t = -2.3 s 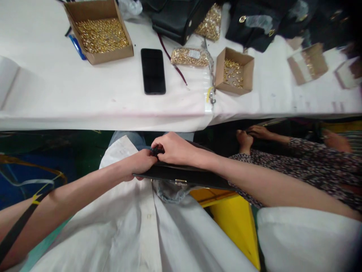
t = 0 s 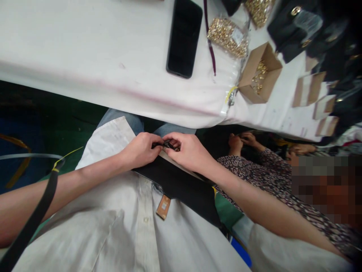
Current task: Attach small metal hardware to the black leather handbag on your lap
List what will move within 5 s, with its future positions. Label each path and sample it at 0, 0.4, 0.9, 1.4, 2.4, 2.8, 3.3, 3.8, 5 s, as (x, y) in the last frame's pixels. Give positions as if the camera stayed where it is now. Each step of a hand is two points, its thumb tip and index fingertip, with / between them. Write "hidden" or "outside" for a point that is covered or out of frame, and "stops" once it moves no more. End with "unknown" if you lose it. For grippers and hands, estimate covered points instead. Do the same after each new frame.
black leather handbag with gold clasp: (176, 178) (176, 179) (176, 177) (176, 175) (176, 168) (176, 174) (177, 177) (180, 180) (179, 180)
left hand: (159, 147)/(167, 149) (160, 148)/(167, 148) (159, 147)/(160, 155) (162, 145)/(159, 152) (162, 143)/(158, 147) (164, 147)/(158, 152) (160, 146)/(155, 153) (161, 148)/(156, 155) (159, 152)/(163, 154)

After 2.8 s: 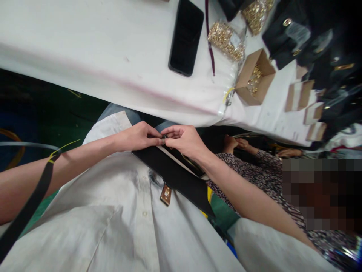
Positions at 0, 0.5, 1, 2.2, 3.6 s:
black leather handbag with gold clasp: (174, 168) (176, 171) (178, 174) stops
left hand: (164, 141)/(157, 147) (159, 141)/(155, 148) (160, 142)/(155, 149) (158, 146)/(162, 148) (161, 147)/(171, 141)

